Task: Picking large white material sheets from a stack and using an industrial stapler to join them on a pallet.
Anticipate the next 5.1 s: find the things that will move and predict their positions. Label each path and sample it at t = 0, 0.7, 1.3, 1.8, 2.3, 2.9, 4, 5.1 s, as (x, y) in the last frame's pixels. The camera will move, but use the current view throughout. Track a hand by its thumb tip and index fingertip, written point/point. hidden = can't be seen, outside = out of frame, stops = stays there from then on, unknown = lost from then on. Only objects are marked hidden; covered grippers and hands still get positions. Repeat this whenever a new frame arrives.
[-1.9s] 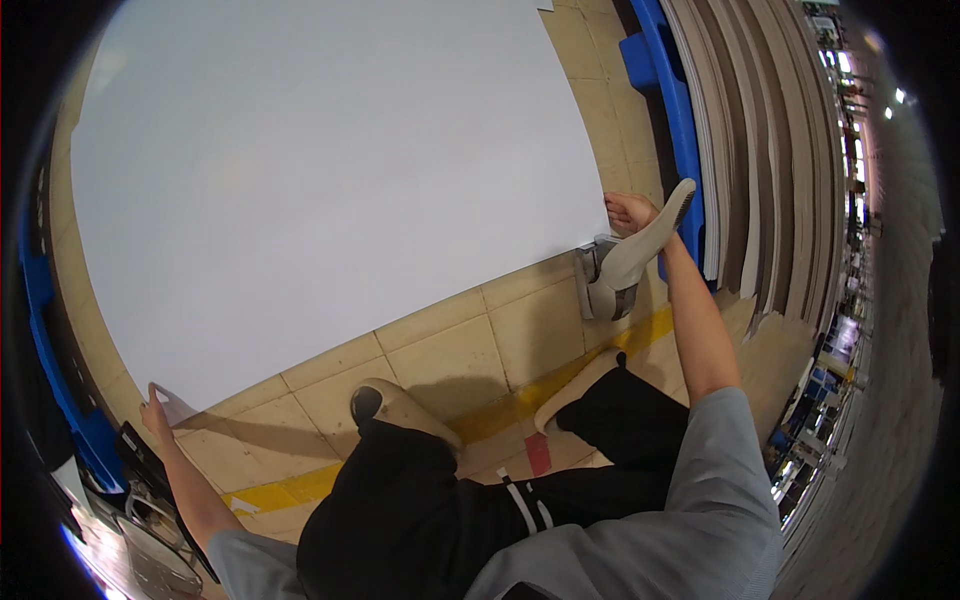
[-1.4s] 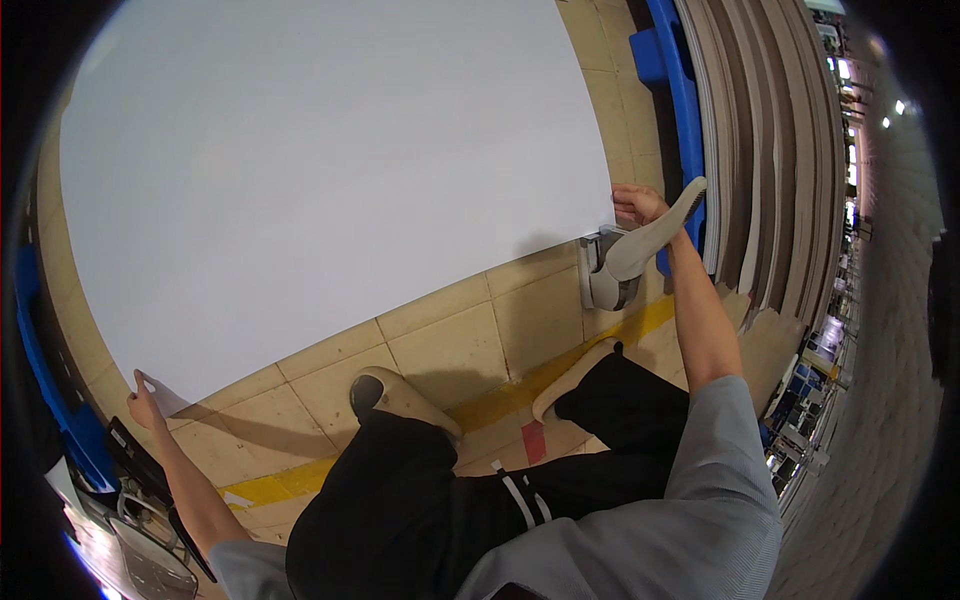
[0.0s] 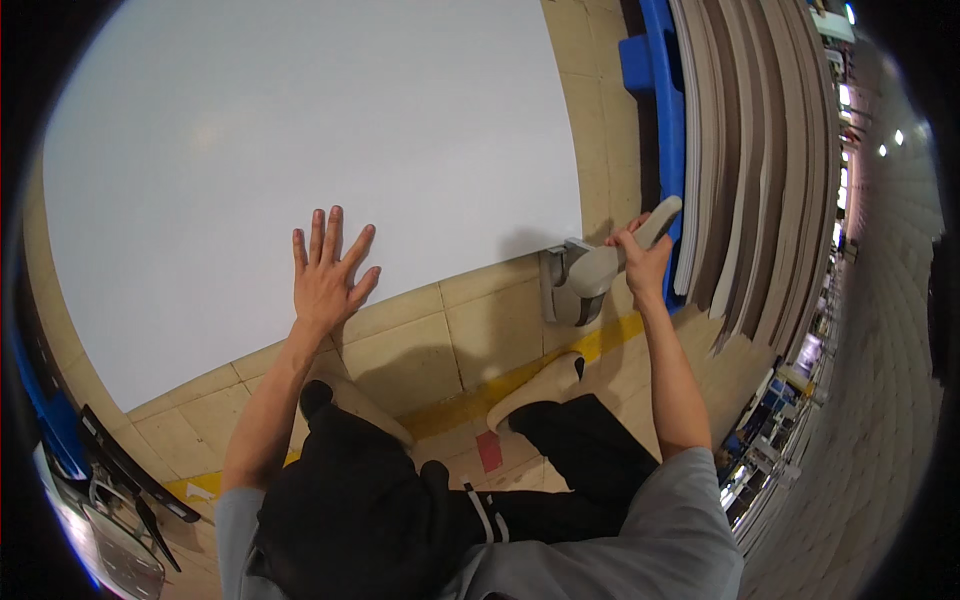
gray heavy-duty stapler: (597, 270) (599, 267) (573, 260) (530, 299) (327, 375) (201, 400) (145, 403) (137, 425)
right hand: (619, 231)/(632, 233) (618, 222)/(627, 228) (564, 204)/(571, 214) (559, 257)/(568, 249) (321, 310)/(326, 313) (179, 374)/(178, 344) (332, 315)/(303, 287) (332, 360)/(346, 361)

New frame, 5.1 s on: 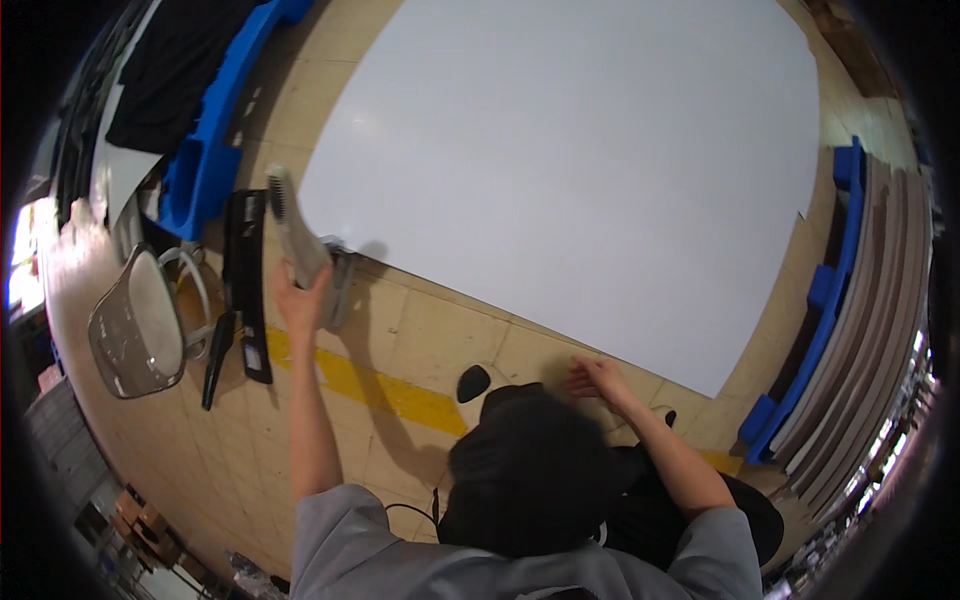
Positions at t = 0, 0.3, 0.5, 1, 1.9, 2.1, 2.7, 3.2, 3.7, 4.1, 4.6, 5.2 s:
gray heavy-duty stapler: (309, 258) (325, 268) (348, 288) (264, 256) (304, 264) (300, 263) (296, 247) (300, 243) (300, 237) (335, 254) (315, 275) (329, 347)
bundle of large white sheets: (578, 172) (578, 172) (578, 172) (575, 185) (576, 178) (574, 185) (570, 187) (576, 180) (570, 188) (589, 188) (577, 190) (577, 190)
left hand: (323, 265)/(285, 250) (329, 236)/(319, 229) (354, 256)/(345, 251) (262, 214)/(255, 209) (298, 223)/(294, 222) (296, 222)/(291, 223) (291, 206)/(289, 207) (297, 197)/(293, 197) (291, 154)/(281, 161) (358, 107)/(337, 128) (288, 189)/(290, 220) (308, 266)/(311, 291)
right hand: (576, 358)/(573, 366) (548, 352)/(529, 353) (545, 379)/(531, 380) (724, 362)/(732, 371) (746, 360)/(742, 369) (749, 358)/(743, 369) (745, 362)/(740, 374) (748, 362)/(746, 372) (740, 363)/(742, 371) (725, 346)/(731, 344) (691, 304)/(688, 298) (581, 335)/(582, 317)

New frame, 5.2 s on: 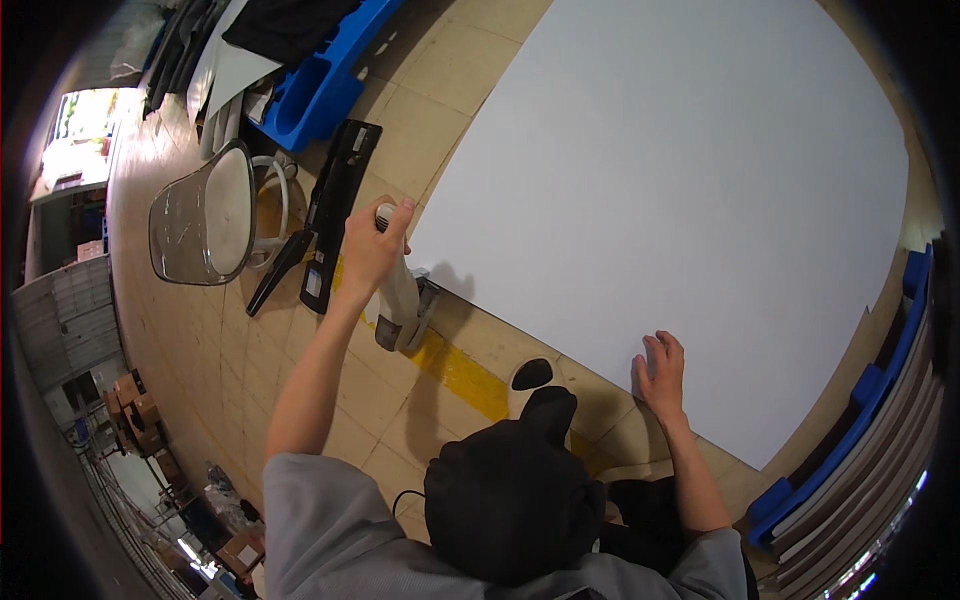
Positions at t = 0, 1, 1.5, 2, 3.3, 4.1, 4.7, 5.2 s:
gray heavy-duty stapler: (399, 292) (368, 351) (376, 339) stops
bundle of large white sheets: (675, 217) (675, 217) (670, 226) (671, 223) (690, 271) (815, 222) (761, 153) (776, 152)
left hand: (411, 202)/(404, 229) (347, 284)/(343, 292) (433, 275)/(441, 275) (430, 270)/(430, 267) (369, 243)/(386, 239) (552, 271)/(552, 254) (666, 110)/(646, 136) (710, 142)/(693, 162)
right hand: (645, 360)/(651, 342) (641, 344)/(650, 332) (643, 345)/(652, 333) (650, 338)/(657, 328) (675, 405)/(647, 384) (834, 382)/(818, 383) (761, 301)/(757, 293) (758, 303)/(748, 294)

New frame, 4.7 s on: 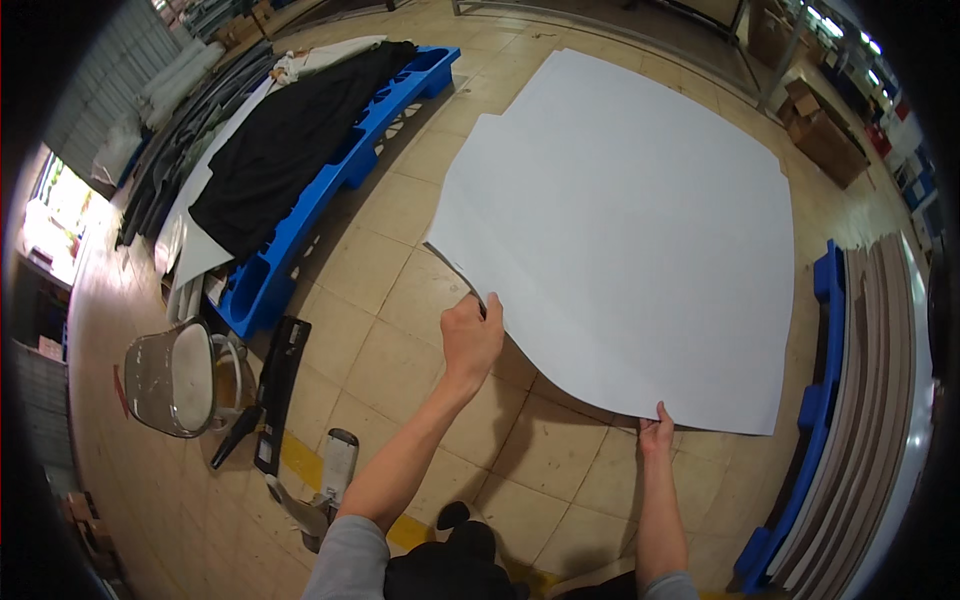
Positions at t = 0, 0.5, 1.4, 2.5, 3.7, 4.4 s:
bundle of large white sheets: (622, 277) (635, 269) (637, 220) (787, 310) stops
left hand: (491, 295)/(482, 318) (527, 308)/(518, 327) (478, 230)/(485, 233) (744, 442)/(725, 447) unknown
right hand: (659, 400)/(655, 395) (657, 402)/(648, 399) (701, 307)/(693, 304) unknown

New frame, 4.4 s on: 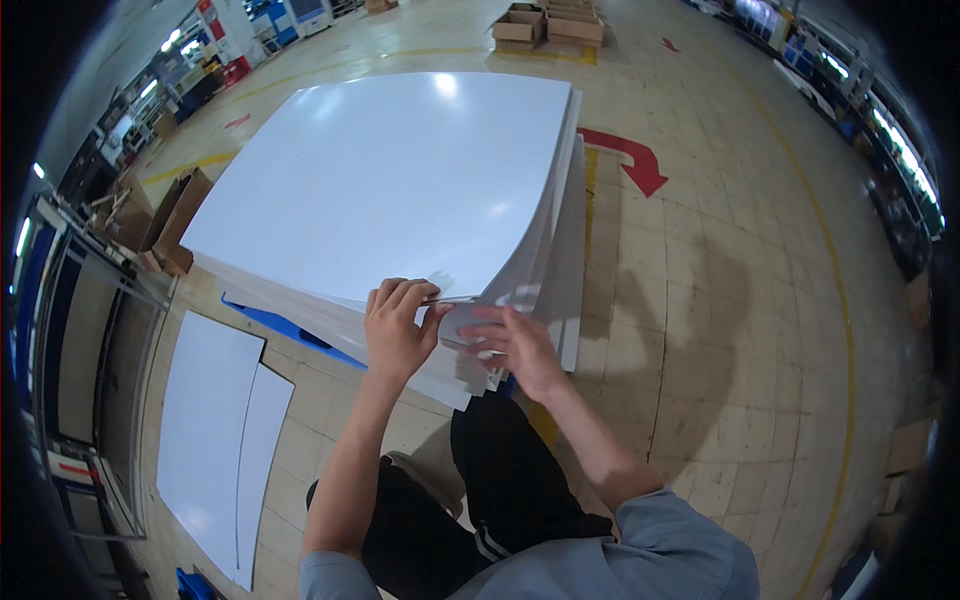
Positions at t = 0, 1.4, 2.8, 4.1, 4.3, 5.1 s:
second bundle of large white sheets: (398, 177) (416, 190) stops
left hand: (439, 307)/(432, 289) (440, 295)/(452, 282) (457, 309)/(469, 288) (472, 313)/(475, 285) (452, 293)/(456, 277) (463, 305)/(477, 280)
right hand: (512, 305)/(485, 311) (483, 315)/(463, 309) (479, 314)/(465, 311) (477, 315)/(463, 309) (482, 313)/(468, 309) (465, 317)/(451, 298)

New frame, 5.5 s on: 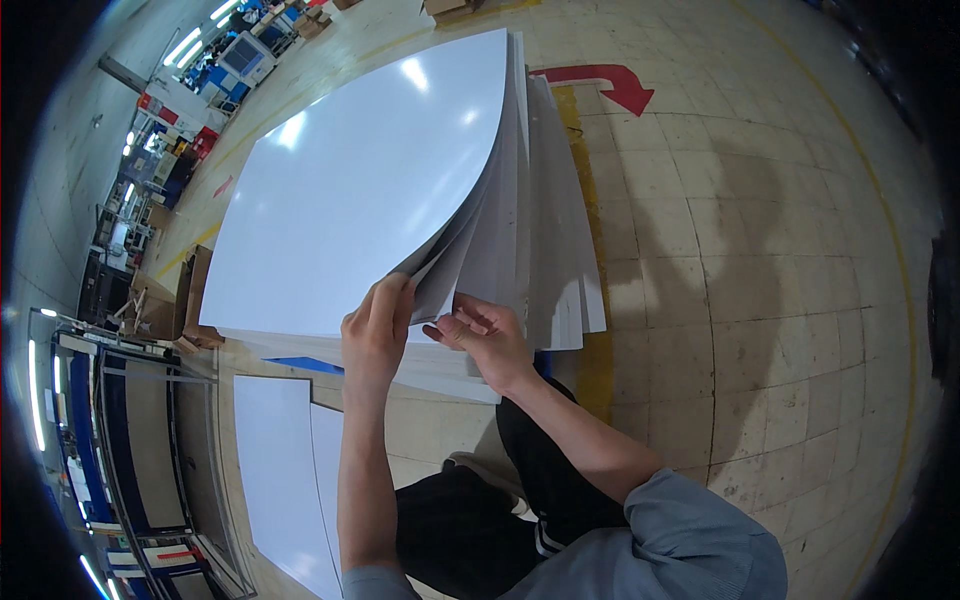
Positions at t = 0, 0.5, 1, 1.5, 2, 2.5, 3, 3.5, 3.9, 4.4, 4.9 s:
second bundle of large white sheets: (365, 192) (364, 195) (360, 197) (354, 199) (350, 204) (350, 203) (349, 204) (348, 206) (350, 203) (350, 200) (330, 154)
left hand: (412, 290)/(411, 284) (426, 309)/(434, 297) (409, 285)/(414, 269) (429, 319)/(436, 292) (397, 304)/(405, 292) (401, 309)/(414, 291) (425, 317)/(429, 289) (424, 318)/(432, 289) (402, 301)/(406, 287) (424, 304)/(423, 285) (318, 223)/(277, 214)
right hand: (445, 319)/(430, 300) (458, 300)/(435, 299) (454, 304)/(439, 304) (457, 304)/(437, 295) (463, 307)/(440, 295) (459, 303)/(438, 292) (462, 303)/(442, 298) (463, 306)/(443, 301) (462, 306)/(442, 294) (467, 311)/(446, 300) (501, 324)/(485, 323)

